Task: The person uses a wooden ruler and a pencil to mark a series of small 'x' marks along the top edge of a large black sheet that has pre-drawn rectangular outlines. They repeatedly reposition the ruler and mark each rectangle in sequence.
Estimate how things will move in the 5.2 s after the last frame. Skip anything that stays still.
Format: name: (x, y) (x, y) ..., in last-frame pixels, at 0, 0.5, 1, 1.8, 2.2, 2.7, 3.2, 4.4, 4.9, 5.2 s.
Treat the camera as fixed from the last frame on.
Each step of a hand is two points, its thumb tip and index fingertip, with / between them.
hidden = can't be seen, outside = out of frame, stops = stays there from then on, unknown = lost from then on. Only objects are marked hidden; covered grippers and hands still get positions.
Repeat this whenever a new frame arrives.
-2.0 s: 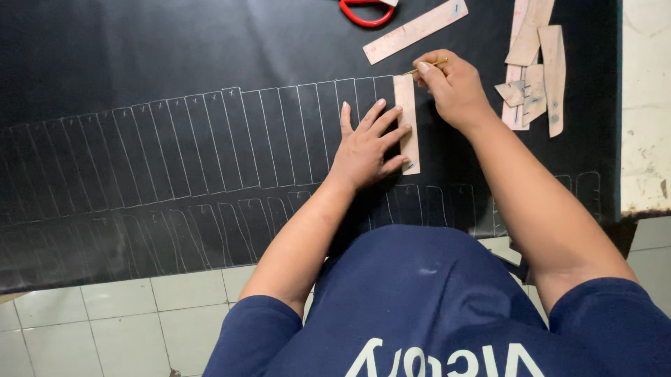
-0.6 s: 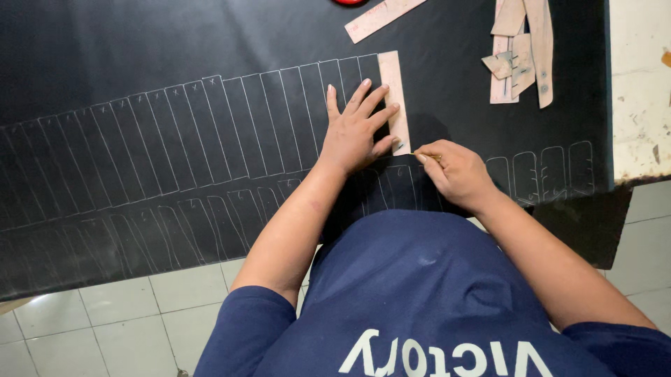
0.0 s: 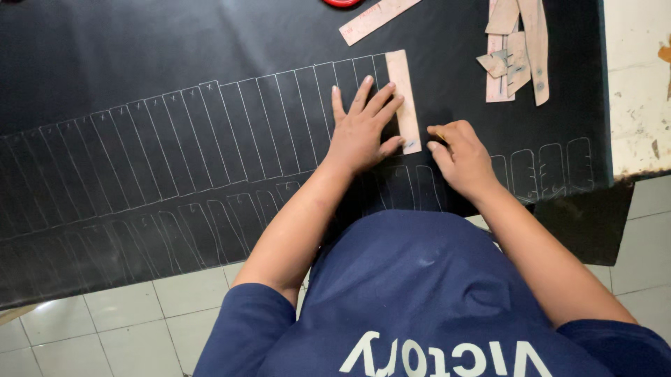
pale rectangular ruler template: (404, 102) (410, 102) (410, 101) (410, 99) (409, 98) (409, 99) (410, 101) (434, 98) stops
thin gold marking pen: (440, 136) (434, 138) (433, 139) (432, 81) (414, 37) (427, 50) (445, 150) (456, 139) stops
left hand: (401, 143)/(401, 96) (404, 134)/(405, 96) (410, 145)/(410, 99) (410, 143)/(406, 97) (409, 142)/(407, 97) (409, 143)/(406, 98) (408, 142)/(408, 99) (428, 137)/(429, 96) stops
right hand: (432, 145)/(431, 130) (422, 153)/(425, 127) (422, 153)/(425, 127) (437, 64)/(434, 64) (412, 30)/(408, 33) (426, 51)/(424, 54) (443, 151)/(439, 149) (442, 152)/(446, 128) stops

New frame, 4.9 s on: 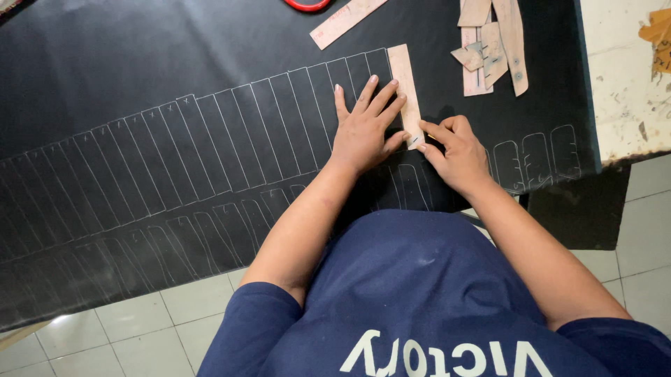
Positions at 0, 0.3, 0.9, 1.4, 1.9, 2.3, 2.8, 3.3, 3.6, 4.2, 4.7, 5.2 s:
pale rectangular ruler template: (407, 96) (405, 96) (404, 95) (404, 94) (404, 94) (404, 94) (403, 95) (424, 90) stops
thin gold marking pen: (433, 137) (433, 136) (410, 36) (404, 34) (419, 62) (443, 143) (428, 151) (452, 129) (450, 130) (449, 129) (433, 36) (433, 27)
left hand: (405, 136)/(403, 97) (405, 136)/(402, 97) (403, 135)/(401, 95) (402, 134)/(400, 95) (403, 135)/(400, 93) (402, 135)/(400, 96) (402, 135)/(400, 95) (423, 131)/(420, 86) (420, 131)/(419, 88) stops
right hand: (420, 149)/(423, 126) (422, 149)/(423, 126) (412, 28)/(407, 32) (403, 26)/(400, 31) (422, 60)/(420, 63) (440, 143)/(437, 142) (424, 151)/(420, 147) (439, 141)/(442, 118) (435, 142)/(439, 120) (437, 143)/(438, 121) (434, 27)/(429, 31) (432, 16)/(430, 21)

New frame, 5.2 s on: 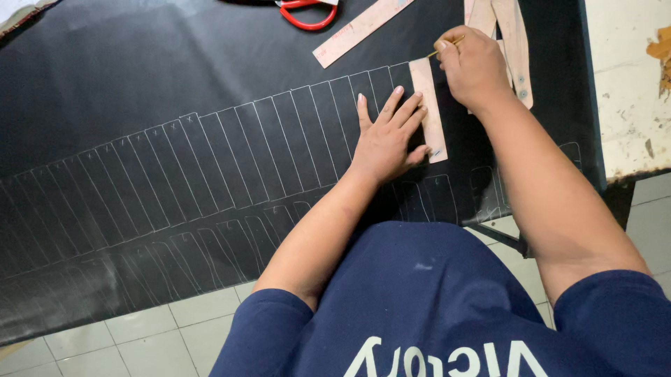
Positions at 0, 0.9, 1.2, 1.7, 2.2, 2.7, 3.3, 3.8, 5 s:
pale rectangular ruler template: (429, 110) (428, 111) (427, 111) (428, 110) (432, 110) (453, 110) stops
thin gold marking pen: (442, 49) (465, 164) (451, 167) (483, 121) (504, 82) (492, 140) (488, 142) (487, 141) (476, 52)
pile of cardboard pattern pieces: (503, 42) (503, 42) (503, 42) (500, 60) (536, 20) (528, 17) stops
left hand: (425, 151)/(423, 108) (424, 151)/(423, 109) (425, 151)/(422, 110) (427, 148)/(422, 108) (436, 148)/(429, 108) (454, 148)/(451, 103) (454, 141)/(449, 101) (446, 133)/(448, 100) (457, 147)/(451, 105)
right hand: (441, 39)/(439, 43) (463, 165)/(458, 163) (454, 167)/(448, 166) (469, 132)/(476, 107) (491, 88)/(497, 64) (474, 158)/(479, 122) (472, 162)/(471, 125) (471, 160)/(470, 125) (477, 45)/(467, 47)

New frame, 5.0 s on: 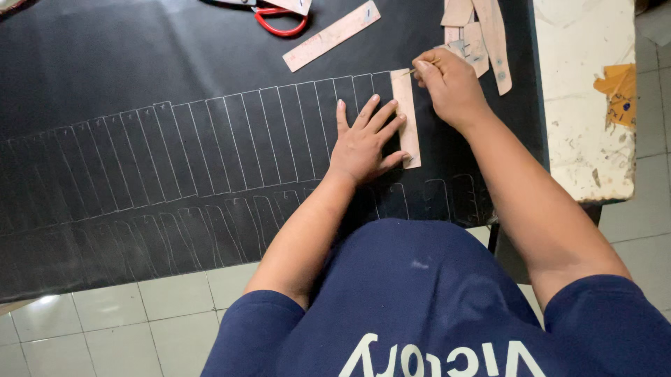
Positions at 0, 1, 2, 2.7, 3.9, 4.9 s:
thin gold marking pen: (421, 68) (421, 60) (438, 173) (453, 163) (454, 166) (456, 167)
left hand: (406, 157)/(403, 116) (406, 156)/(401, 114) (406, 158)/(402, 117) (400, 161)/(399, 119) (243, 135)/(225, 114) (305, 125)/(291, 101)
right hand: (421, 62)/(415, 63) (418, 53)/(418, 55) (434, 173)/(433, 170) (449, 167)/(448, 160) stops

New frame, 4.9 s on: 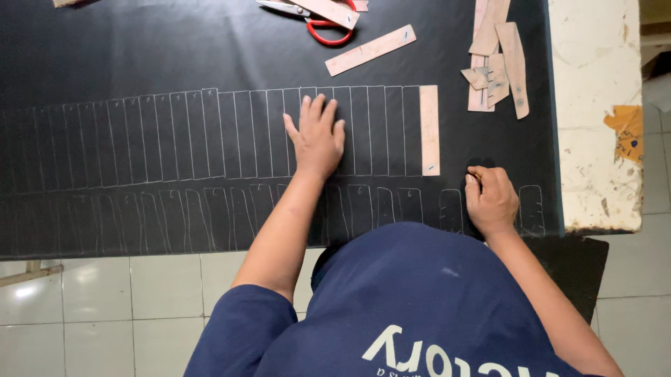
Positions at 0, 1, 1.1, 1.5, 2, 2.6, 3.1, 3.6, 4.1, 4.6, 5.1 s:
pale rectangular ruler template: (430, 130) (430, 130) (430, 130) (430, 130) (430, 130) (430, 130) (430, 130) (432, 129) (440, 129) stops
thin gold marking pen: (475, 176) (478, 177) (478, 175) (477, 177) (465, 175) (446, 181) (441, 182) (476, 162) (468, 160) (465, 162) (461, 162)
left hand: (341, 121)/(331, 99) (377, 134)/(371, 108) (377, 134)/(371, 107) (392, 136)/(387, 109) (416, 157)/(410, 122) (405, 148)/(410, 123) (406, 149)/(410, 123) (428, 162)/(429, 122) (427, 149)/(435, 120) (436, 161)/(436, 121) (438, 159)/(434, 120)
right hand: (470, 177)/(472, 171) (472, 178)/(473, 171) (471, 178)/(473, 172) (471, 178)/(473, 172) (457, 179)/(460, 170) (449, 176)/(439, 180) (442, 181)/(432, 179) (476, 163)/(468, 160) (458, 167)/(461, 150) (455, 171)/(460, 148) (448, 173)/(454, 145)

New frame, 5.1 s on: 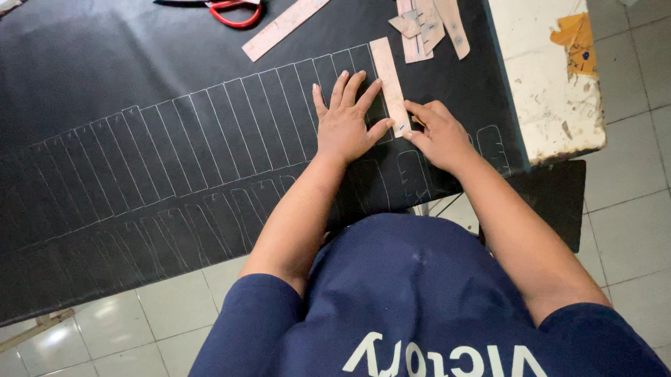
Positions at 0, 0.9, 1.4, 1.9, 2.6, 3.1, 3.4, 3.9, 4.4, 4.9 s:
thin gold marking pen: (417, 120) (416, 122) (424, 120) (414, 98) (396, 21) (405, 25) (423, 103) (424, 134) (450, 43) hidden
pile of cardboard pattern pieces: (428, 18) (428, 18) (428, 18) (428, 18) (428, 18) (428, 18) (428, 18) (428, 18) (432, 9) outside
left hand: (391, 124)/(377, 82) (388, 127)/(385, 90) (398, 125)/(394, 86) (393, 120)/(388, 82) (394, 118)/(390, 81) (395, 120)/(389, 82) (394, 121)/(388, 84) (395, 123)/(390, 85) (396, 117)/(391, 80) (397, 115)/(392, 77)
right hand: (407, 136)/(405, 103) (406, 139)/(404, 109) (413, 137)/(411, 105) (413, 102)/(406, 96) (392, 16)/(390, 24) (400, 25)/(400, 24) (418, 105)/(418, 103) (419, 136)/(415, 133) (422, 64)/(468, 17) outside

